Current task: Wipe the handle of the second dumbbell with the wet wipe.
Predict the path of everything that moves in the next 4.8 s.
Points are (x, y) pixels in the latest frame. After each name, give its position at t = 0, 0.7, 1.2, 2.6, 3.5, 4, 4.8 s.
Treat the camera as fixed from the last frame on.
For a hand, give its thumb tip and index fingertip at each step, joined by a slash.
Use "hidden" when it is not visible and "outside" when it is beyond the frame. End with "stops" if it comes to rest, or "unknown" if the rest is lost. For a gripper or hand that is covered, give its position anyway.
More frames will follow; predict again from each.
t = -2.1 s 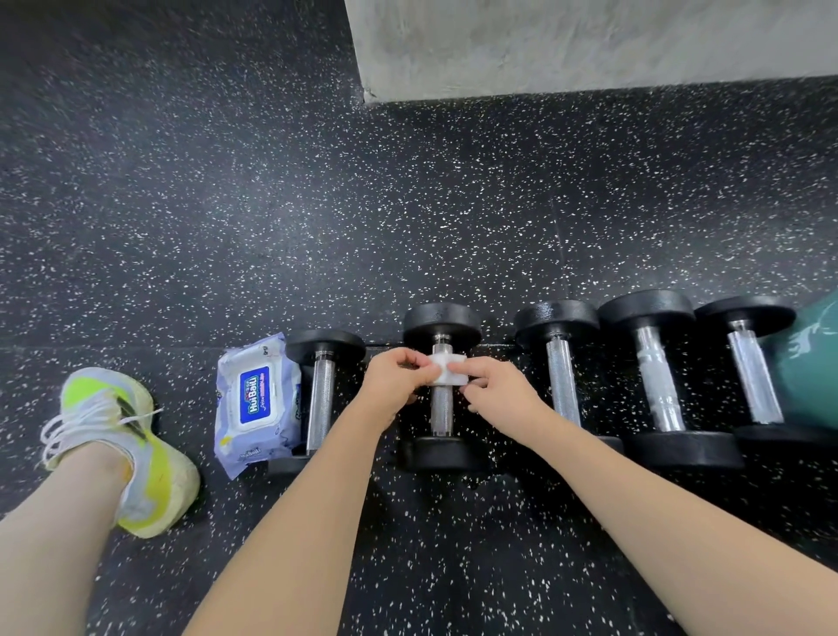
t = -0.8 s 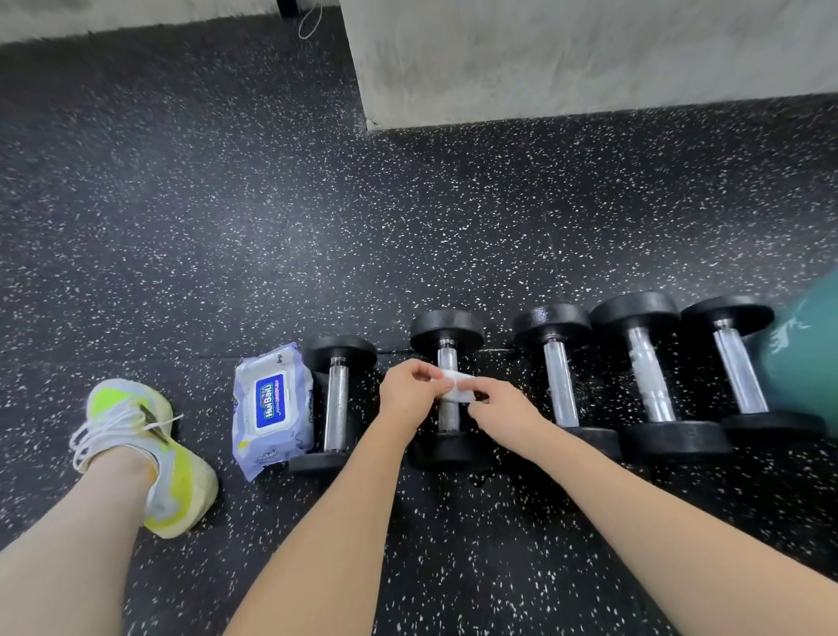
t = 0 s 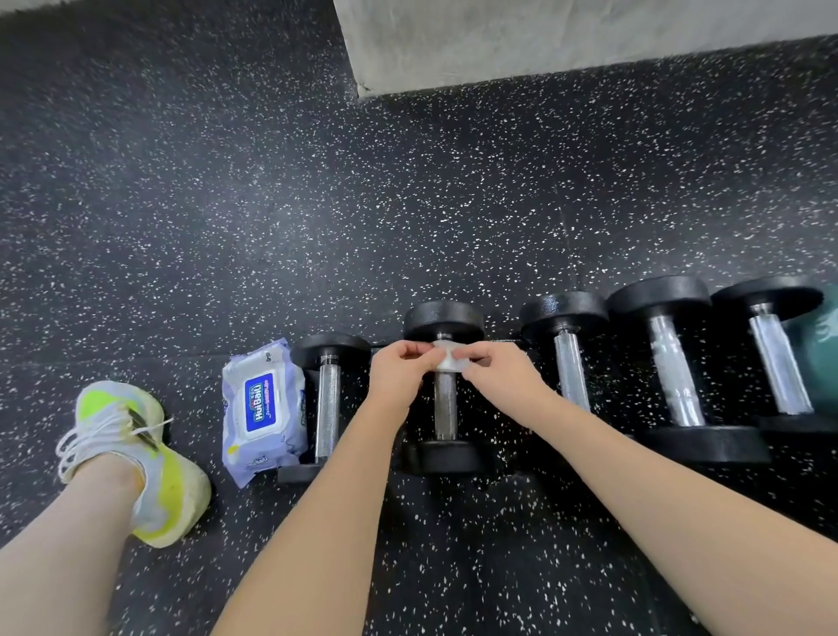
white wet wipe: (450, 357) (458, 400) (456, 407) (453, 405) (451, 373) (449, 352) (454, 423)
left hand: (441, 353)/(434, 354) (462, 407)/(446, 404) (457, 405)/(443, 408) (455, 411)/(440, 405) (444, 370)/(436, 364) (441, 349)/(436, 347) (447, 437)/(443, 427)
right hand: (465, 365)/(450, 352) (475, 409)/(449, 399) (482, 430)/(440, 406) (465, 402)/(455, 406) (464, 381)/(454, 367) (466, 384)/(455, 343) (465, 421)/(467, 433)

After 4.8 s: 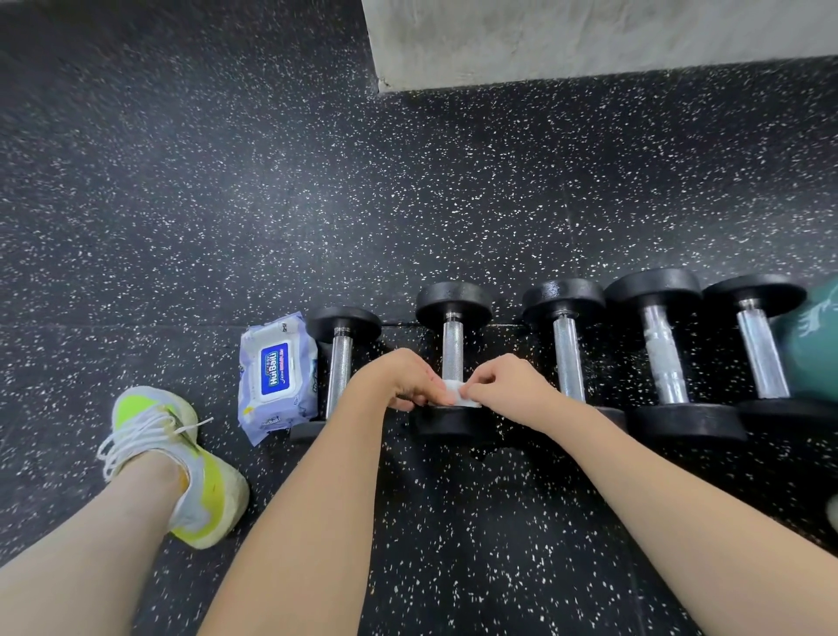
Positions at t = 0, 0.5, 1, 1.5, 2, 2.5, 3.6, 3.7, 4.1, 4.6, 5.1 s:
white wet wipe: (457, 393) (458, 349) (455, 331) (458, 388) (454, 376) (455, 333) (432, 329) (436, 333) (457, 339) (457, 341) (465, 374)
black dumbbell with chrome handle: (453, 363) (453, 363) (453, 363) (453, 363) (453, 363) (453, 363) (430, 365) (435, 371) (463, 378) stops
left hand: (449, 406)/(446, 396) (452, 349)/(444, 345) (448, 324)/(440, 325) (455, 393)/(441, 388) (453, 381)/(440, 374) (447, 329)/(437, 328) (419, 331)/(438, 347) (422, 337)/(444, 352) (443, 344)/(470, 358) (457, 342)/(448, 353) (468, 382)/(452, 390)
right hand: (467, 391)/(469, 402) (468, 364)/(459, 345) (464, 354)/(452, 323) (471, 379)/(463, 388) (470, 376)/(462, 377) (468, 357)/(456, 331) (444, 363)/(433, 321) (447, 365)/(435, 324) (476, 363)/(461, 331) (483, 359)/(464, 334) (478, 375)/(476, 371)

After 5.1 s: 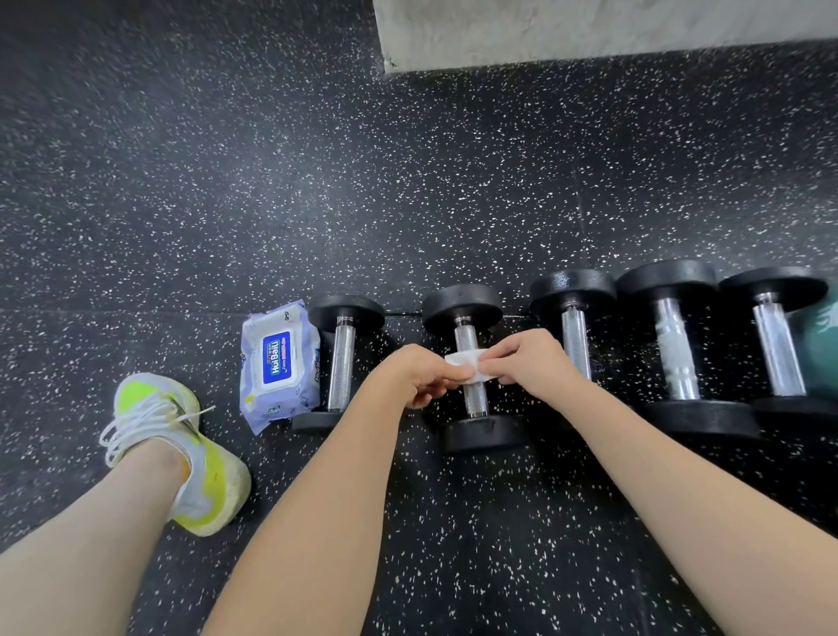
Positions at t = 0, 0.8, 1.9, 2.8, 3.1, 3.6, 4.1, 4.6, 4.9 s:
white wet wipe: (470, 366) (470, 378) (475, 388) (467, 347) (467, 332) (474, 366) (477, 400) (472, 349) (467, 332)
left hand: (473, 373)/(457, 382) (468, 383)/(450, 388) (475, 393)/(451, 398) (465, 341)/(451, 350) (463, 325)/(453, 339) (474, 363)/(457, 378) (480, 411)/(456, 413) (467, 345)/(455, 351) (462, 324)/(451, 339)
right hand: (483, 367)/(481, 363) (481, 379)/(481, 376) (491, 391)/(488, 386) (478, 349)/(478, 345) (472, 330)/(475, 327) (485, 374)/(490, 370) (500, 410)/(496, 405) (479, 355)/(483, 351) (473, 331)/(478, 330)

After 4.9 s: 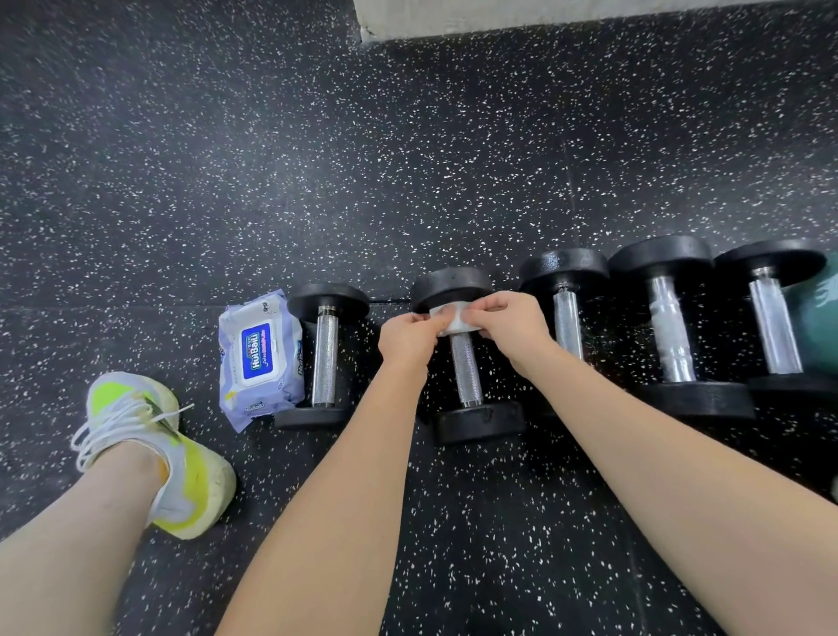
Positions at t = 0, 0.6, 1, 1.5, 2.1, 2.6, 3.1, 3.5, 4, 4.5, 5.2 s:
white wet wipe: (456, 319) (465, 368) (462, 391) (437, 395) (432, 392) (431, 352) (423, 325) (433, 363) (430, 395) (427, 361) (422, 324)
black dumbbell with chrome handle: (463, 358) (463, 358) (463, 358) (437, 362) (425, 363) stops
left hand: (450, 310)/(439, 326) (463, 370)/(444, 380) (472, 406)/(439, 409) (436, 412)/(418, 407) (431, 398)/(409, 397) (427, 346)/(423, 351) (421, 314)/(408, 333) (434, 361)/(417, 376) (443, 406)/(406, 405) (428, 357)/(407, 371) (417, 312)/(403, 332)
right hand: (461, 318)/(466, 316) (479, 370)/(481, 368) (483, 402)/(483, 399) (449, 405)/(453, 398) (445, 400)/(449, 394) (437, 357)/(444, 352) (431, 326)/(438, 322) (443, 367)/(447, 361) (448, 406)/(449, 399) (438, 368)/(443, 362) (428, 324)/(436, 320)

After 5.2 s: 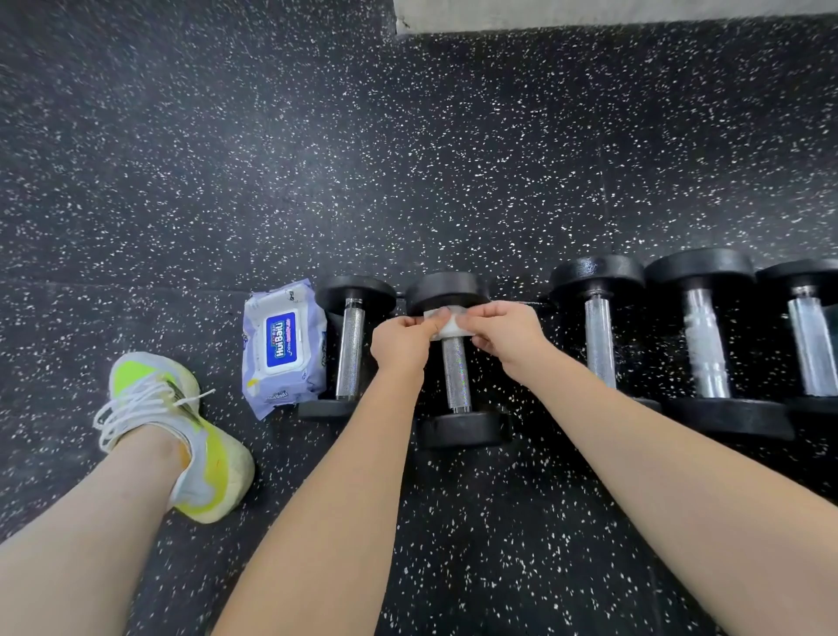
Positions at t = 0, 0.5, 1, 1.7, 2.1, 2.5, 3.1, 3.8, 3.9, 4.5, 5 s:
white wet wipe: (450, 323) (461, 381) (454, 374) (454, 324) (461, 369) (458, 394) (456, 348) (454, 328) (456, 336) (463, 393) (457, 348)
left hand: (446, 310)/(430, 329) (464, 382)/(431, 390) (456, 375)/(428, 379) (454, 316)/(433, 332) (462, 368)/(433, 377) (463, 406)/(428, 407) (456, 343)/(435, 349) (455, 316)/(438, 333) (456, 327)/(443, 344) (464, 409)/(436, 407) (458, 335)/(436, 347)
right hand: (457, 323)/(466, 319) (472, 387)/(480, 378) (463, 381)/(473, 373) (464, 322)/(477, 321) (469, 371)/(483, 365) (476, 409)/(485, 402) (466, 357)/(479, 351) (463, 326)/(473, 325) (464, 335)/(476, 334) (485, 406)/(477, 387) (466, 355)/(479, 344)

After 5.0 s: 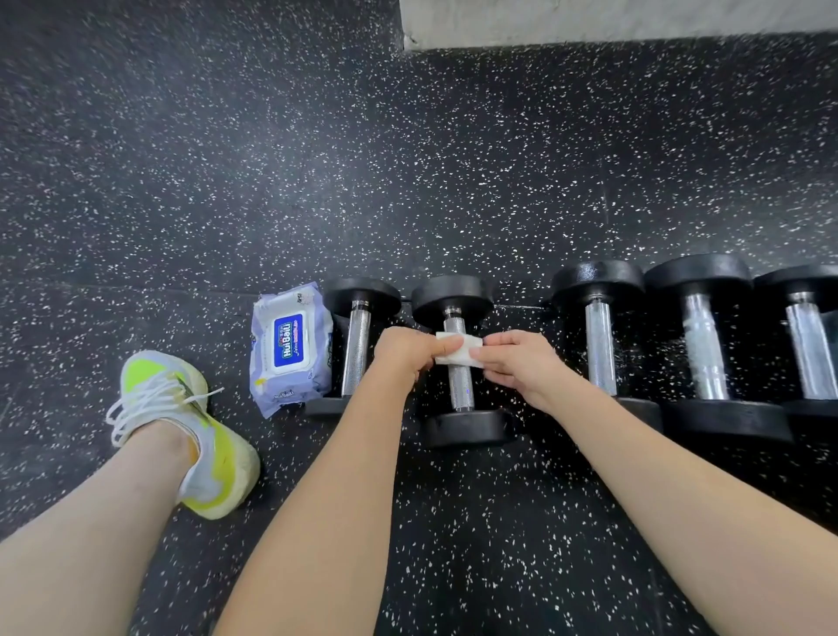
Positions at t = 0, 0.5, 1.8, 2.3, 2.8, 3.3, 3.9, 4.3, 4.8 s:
white wet wipe: (460, 350) (456, 327) (474, 372) (463, 347) (459, 334) (467, 346) (476, 382) stops
left hand: (461, 337)/(439, 349) (458, 318)/(438, 332) (459, 355)/(458, 353) (446, 347)/(450, 328) (440, 332)/(450, 323) (459, 338)/(453, 331) (471, 381)/(458, 364) (477, 401)/(463, 383) (448, 383)/(458, 372)
right hand: (469, 356)/(482, 346) (473, 332)/(491, 320) (494, 341)/(495, 363) (480, 341)/(471, 332) (464, 336)/(464, 320) (466, 345)/(469, 335) (474, 388)/(479, 376) (471, 404)/(483, 386) (484, 384)/(484, 372)

